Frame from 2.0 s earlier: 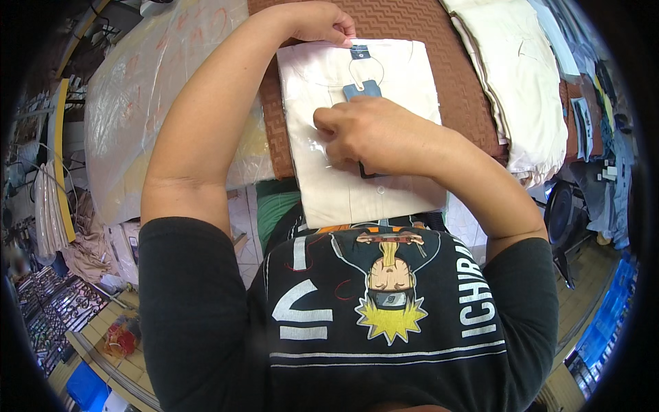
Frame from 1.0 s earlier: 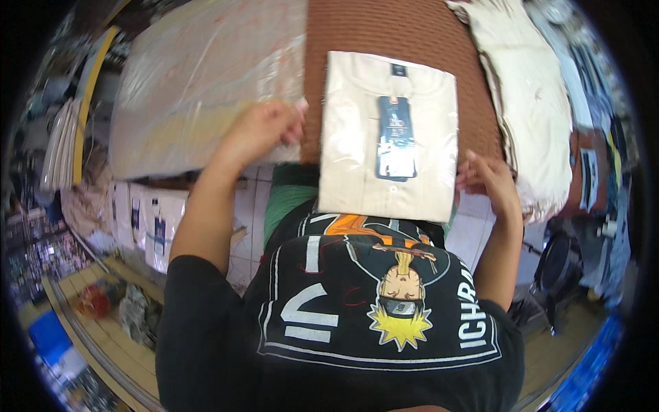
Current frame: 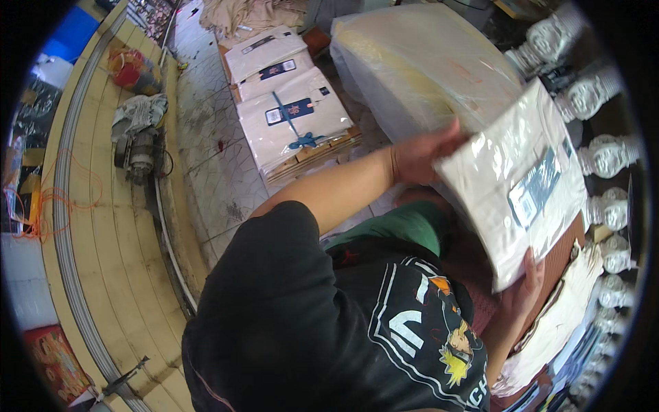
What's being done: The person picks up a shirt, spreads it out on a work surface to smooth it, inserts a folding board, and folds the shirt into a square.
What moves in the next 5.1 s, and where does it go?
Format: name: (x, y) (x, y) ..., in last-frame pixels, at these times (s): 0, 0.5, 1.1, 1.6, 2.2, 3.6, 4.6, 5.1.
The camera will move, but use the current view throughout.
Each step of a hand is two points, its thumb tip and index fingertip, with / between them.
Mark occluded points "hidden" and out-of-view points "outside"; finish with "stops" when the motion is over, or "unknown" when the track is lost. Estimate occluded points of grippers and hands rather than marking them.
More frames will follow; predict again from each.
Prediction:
folded cream shirt in clear plastic bag: (518, 185) (444, 137) (277, 54) (260, 51) (259, 41) stops
cream shirt with hang tag: (556, 319) (556, 319) (556, 319) (556, 319) (556, 319) (555, 341) (545, 324) (535, 303)
left hand: (462, 131)/(493, 150) (425, 153)/(424, 148) (243, 73)/(252, 72) (234, 68)/(234, 70) (217, 44)/(206, 48) (508, 368)/(503, 377) (509, 361)/(500, 378) (592, 294)/(598, 301)
right hand: (530, 254)/(532, 234) (475, 191)/(465, 189) (479, 161)/(477, 153) (494, 162)/(494, 160) (495, 164)/(496, 162) (550, 302)/(554, 305) (520, 282)/(521, 281) (542, 332)/(547, 332)

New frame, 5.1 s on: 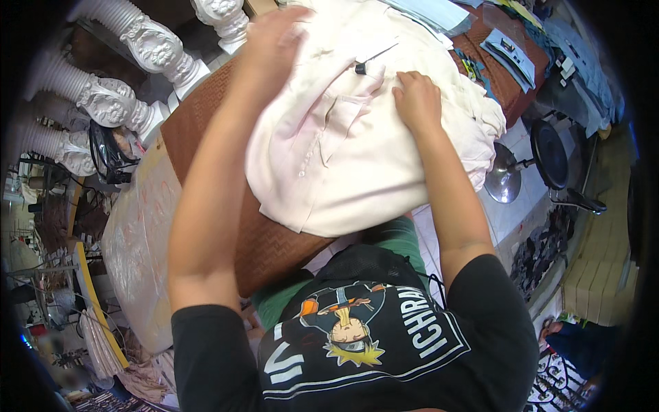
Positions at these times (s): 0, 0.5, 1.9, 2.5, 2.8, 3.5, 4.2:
cream shirt with hang tag: (340, 144) (336, 144) (284, 201) (283, 200) (285, 206) (278, 203) (267, 217)
left hand: (296, 35)/(308, 11) (285, 45)/(283, 36) (215, 182)/(208, 167) (232, 191)/(232, 197) (241, 207)/(246, 212) (275, 297)/(285, 290) (267, 276)/(270, 264)
right hand: (399, 88)/(401, 75) (400, 82)/(402, 78) (332, 152)/(335, 139) (329, 151)/(332, 141) (330, 152)/(331, 144) (331, 141)/(334, 133) (335, 179)/(335, 159)

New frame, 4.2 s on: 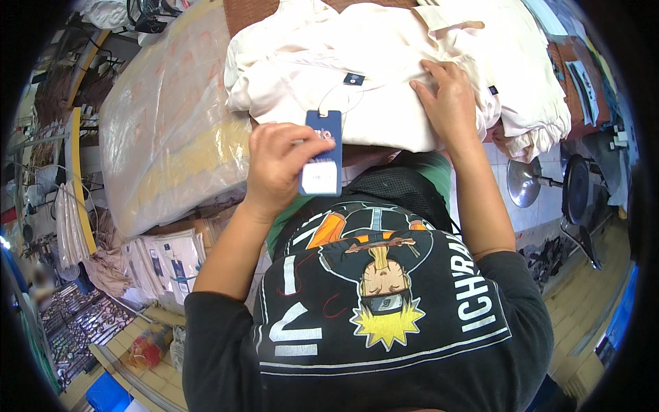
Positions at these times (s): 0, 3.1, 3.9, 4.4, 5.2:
cream shirt with hang tag: (345, 82) hidden (321, 59) (337, 81) (302, 106)

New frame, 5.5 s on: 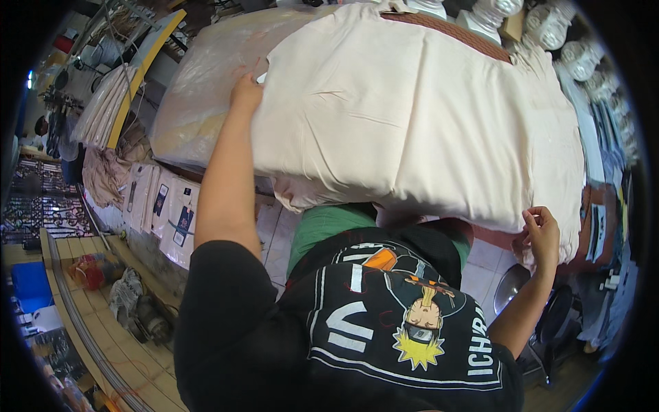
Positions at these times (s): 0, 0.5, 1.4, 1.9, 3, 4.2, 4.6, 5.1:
cream shirt with hang tag: (396, 129) (383, 121) stops
bundle of bagged shirts tied with blue ribbon: (183, 221) (183, 221) (183, 221) (183, 221) (183, 221) (201, 218) stops
left hand: (262, 83)/(252, 76) (258, 64)/(255, 68) (133, 186)/(126, 192) (184, 247)/(195, 250) (166, 232)/(163, 234) (188, 223)/(189, 232) (192, 222)/(191, 227) (186, 225)/(188, 232)
right hand: (525, 214)/(527, 216) (500, 162)/(504, 164) (494, 161)/(496, 157) (465, 170)/(469, 162) (439, 353)/(423, 331) (458, 227)/(447, 201) (442, 227)/(434, 200) (447, 224)/(438, 197)

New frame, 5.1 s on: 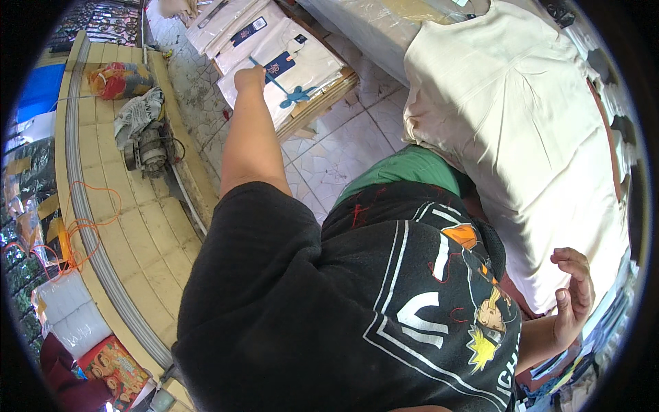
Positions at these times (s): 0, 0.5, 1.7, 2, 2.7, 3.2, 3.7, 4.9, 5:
cream shirt with hang tag: (520, 139) (520, 139) (520, 139) (520, 139) (520, 139) (520, 139) (520, 139) (527, 145) (530, 151)
bundle of bagged shirts tied with blue ribbon: (283, 72) (288, 69) (282, 68) (279, 74) (278, 82) (275, 84) (280, 80) hidden hidden
left hand: (261, 68)/(257, 76) (270, 67)/(260, 70) (260, 60)/(262, 61) (256, 59)/(246, 64) (221, 74)/(228, 85) (218, 81)/(220, 92) (225, 77)/(220, 90) (500, 2)/outside outside
right hand: (558, 294)/(560, 266) (555, 292)/(556, 264) (549, 276)/(551, 251) (548, 271)/(550, 247) (538, 247)/(542, 229) (535, 235)/(540, 220) (530, 235)/(536, 216) (600, 245)/(604, 241) (607, 234)/(612, 233)

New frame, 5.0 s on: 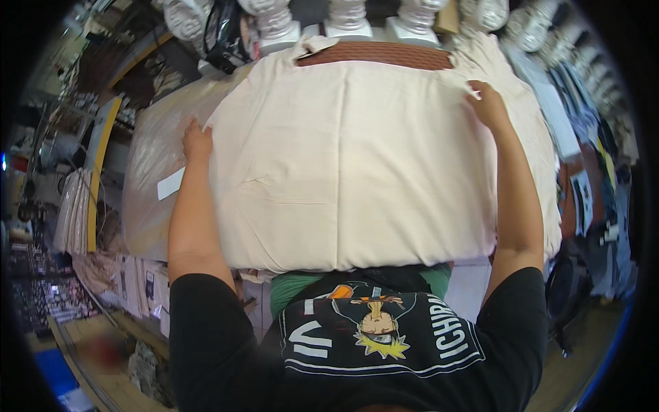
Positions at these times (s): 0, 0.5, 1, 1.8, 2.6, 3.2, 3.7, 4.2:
cream shirt with hang tag: (345, 165) (344, 172) (345, 181) (330, 181) (369, 194) (391, 179) (398, 183) (413, 179)
left hand: (204, 127)/(197, 123) (230, 91)/(221, 91) (219, 122)/(211, 130) (164, 184)/(163, 179) (174, 235)/(168, 232) (452, 82)/(450, 67) (456, 70)/(450, 58) (460, 39)/(456, 36)
right hand: (467, 95)/(470, 84) (474, 66)/(477, 65) (474, 66)/(479, 66) (496, 174)/(493, 171) (468, 264)/(467, 252) (459, 255)/(455, 247) (462, 255)/(460, 243) (498, 253)/(511, 232)

